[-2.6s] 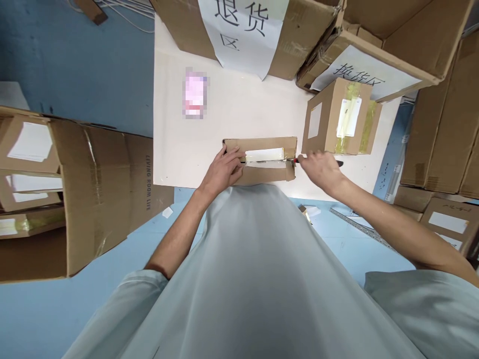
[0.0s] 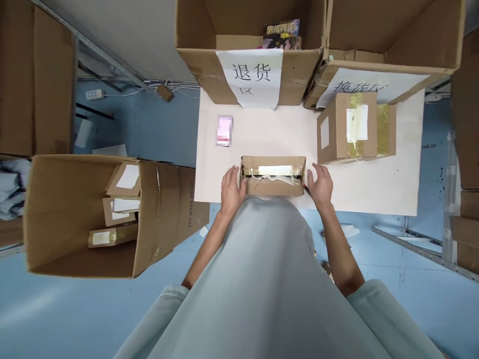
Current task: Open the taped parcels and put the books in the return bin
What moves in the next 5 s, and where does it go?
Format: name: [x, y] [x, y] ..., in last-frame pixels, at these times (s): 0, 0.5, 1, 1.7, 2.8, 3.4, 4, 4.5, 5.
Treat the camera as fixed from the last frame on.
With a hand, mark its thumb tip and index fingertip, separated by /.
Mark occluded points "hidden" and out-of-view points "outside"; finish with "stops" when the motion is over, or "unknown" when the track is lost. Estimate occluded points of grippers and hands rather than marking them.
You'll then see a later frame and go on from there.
cardboard parcel with white label and inner wrapping: [273, 176] [267, 177] [269, 174] [270, 170] [285, 172] [283, 156] [293, 160] hidden hidden
black crossword book: hidden hidden [281, 174] [281, 174] [281, 174] [284, 170] [285, 175] [289, 171] [303, 153]
left hand: [246, 179]/[240, 167] [247, 182]/[238, 168] [250, 184]/[242, 168] [256, 189]/[260, 183] [263, 181]/[263, 174] [269, 179]/[266, 168] [268, 184]/[269, 167] [270, 176]/[267, 179] [265, 164]/[250, 172]
right hand: [308, 172]/[308, 165] [293, 173]/[284, 162] [293, 155]/[293, 149] [301, 149]/[299, 149] [302, 153]/[298, 154] [302, 151]/[298, 154] [301, 152]/[298, 155] [311, 149]/[307, 149] [306, 164]/[305, 154]

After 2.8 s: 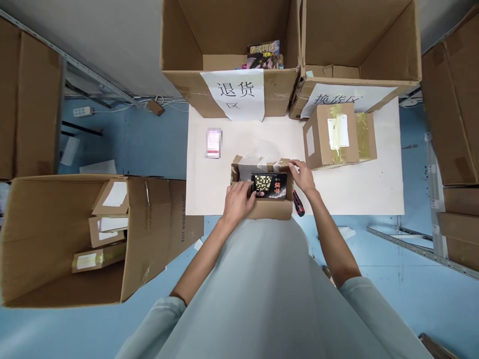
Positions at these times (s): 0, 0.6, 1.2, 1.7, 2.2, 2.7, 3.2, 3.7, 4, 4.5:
cardboard parcel with white label and inner wrapping: [262, 188] [264, 171] [265, 180] [262, 296] stops
black crossword book: [269, 186] [272, 181] [274, 185] [273, 183] [268, 171] [276, 154] [287, 168] [282, 155] [276, 168] [277, 185]
left hand: [253, 192]/[253, 184] [260, 189]/[257, 177] [259, 194]/[260, 176] [259, 187]/[257, 190] [247, 179]/[236, 186] [263, 181]/[258, 192] [248, 174]/[245, 174] [261, 173]/[262, 172] [271, 184]/[277, 176] [244, 180]/[242, 164]
right hand: [289, 162]/[287, 163] [289, 160]/[286, 163] [289, 161]/[287, 163] [297, 158]/[294, 158] [288, 176]/[289, 165] [254, 172]/[261, 165] [302, 167]/[290, 160] [278, 163]/[281, 149] [275, 170]/[268, 168] [299, 177]/[288, 164]

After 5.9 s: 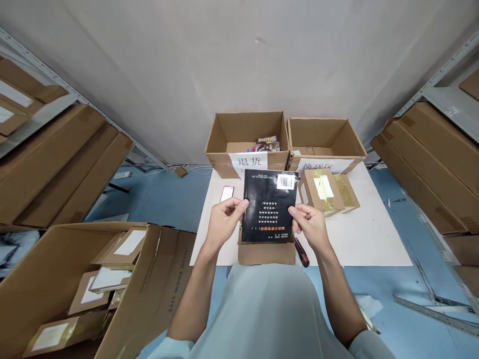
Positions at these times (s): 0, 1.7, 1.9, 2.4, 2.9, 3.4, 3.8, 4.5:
cardboard parcel with white label and inner wrapping: [266, 249] [266, 249] [266, 249] [266, 249] [261, 221] [274, 248] outside hidden
black crossword book: [269, 206] [277, 242] [274, 230] [264, 144] stops
left hand: [252, 200]/[243, 214] [263, 234]/[261, 232] unknown
right hand: [287, 207]/[286, 216] [286, 232]/[285, 231] [281, 220]/[280, 220] [283, 171]/[282, 169] [280, 227]/[283, 229] [302, 241]/[299, 234] outside outside

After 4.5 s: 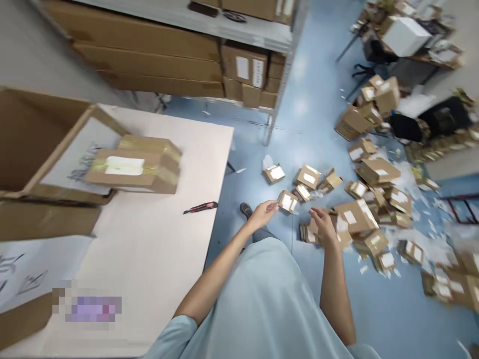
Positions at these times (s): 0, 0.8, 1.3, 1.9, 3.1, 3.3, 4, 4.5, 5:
larger yellow-taped cardboard parcel: [131, 171] [139, 168] [145, 166] [136, 255] [138, 254] [143, 252] [131, 253] [126, 239] [129, 242]
left hand: [282, 207]/[280, 204] [159, 196]/[162, 200] [110, 164]/[105, 158] [143, 277]/[127, 284] [151, 287]/[149, 286] [168, 281]/[161, 284] [131, 289]/[124, 294] [129, 266]/[117, 267] [139, 265]/[120, 269]

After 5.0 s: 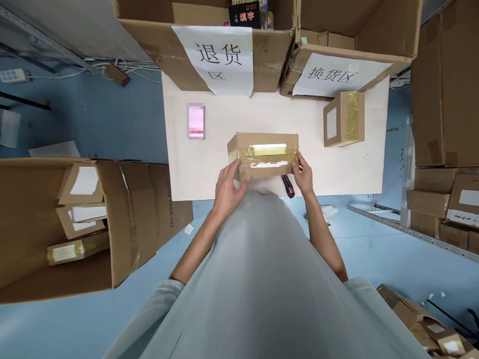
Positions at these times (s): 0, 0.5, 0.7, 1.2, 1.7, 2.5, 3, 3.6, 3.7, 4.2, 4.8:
red and black utility knife: [287, 185] [287, 185] [287, 185] [287, 185] [287, 185] [287, 185] [287, 185] [285, 180] [286, 181] [300, 173] [266, 172]
larger yellow-taped cardboard parcel: [263, 156] [231, 157] [229, 157] [254, 170] [254, 160] [259, 157] [259, 157] [253, 160] [253, 161] [256, 160] [241, 175]
small yellow-taped cardboard parcel: [344, 119] [344, 119] [344, 119] [344, 119] [344, 119] [340, 119] [321, 118] [312, 116] stops
left hand: [248, 177]/[241, 160] [195, 168]/[202, 170] [192, 167]/[196, 172] [227, 176]/[222, 178] [224, 164]/[220, 165] [326, 147]/[328, 134] [319, 149]/[315, 136] [229, 163]/[219, 154] [229, 164]/[220, 156] [225, 169]/[226, 161] [216, 181]/[220, 174]
right hand: [291, 161]/[294, 151] [235, 179]/[233, 162] [220, 182]/[224, 159] [285, 171]/[285, 173] [283, 160]/[284, 162] [340, 134]/[355, 132] [320, 135]/[329, 131] [282, 187]/[285, 181] [282, 187]/[286, 182] [296, 168]/[295, 170] [263, 178]/[268, 171]

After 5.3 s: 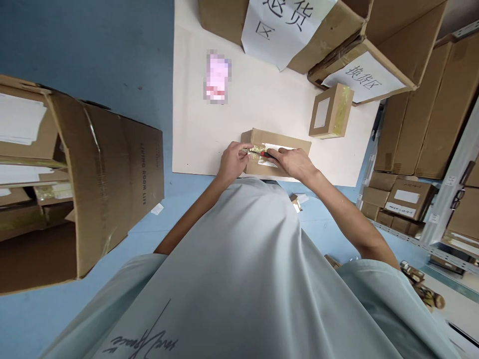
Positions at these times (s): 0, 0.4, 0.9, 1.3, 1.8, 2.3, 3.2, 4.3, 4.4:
red and black utility knife: [269, 157] [273, 158] [318, 164] [312, 162] [312, 164] [305, 157] [330, 150] [288, 167] [286, 165]
larger yellow-taped cardboard parcel: [275, 154] [277, 154] [278, 156] [277, 156] [278, 156] [276, 154] [301, 154] [298, 155] [297, 155]
left hand: [247, 156]/[253, 147] [247, 156]/[251, 147] [250, 154]/[252, 148] [258, 151]/[256, 144] [279, 155]/[272, 139] [272, 152]/[262, 132] [286, 156]/[284, 144] [280, 144]/[283, 138] [279, 144]/[282, 137]
right hand: [267, 159]/[270, 153] [279, 157]/[274, 153] [325, 165]/[314, 163] [314, 164]/[307, 162] [315, 164]/[307, 164] [305, 155]/[295, 156] [331, 151]/[323, 150] [287, 169]/[282, 162] [285, 169]/[281, 163]

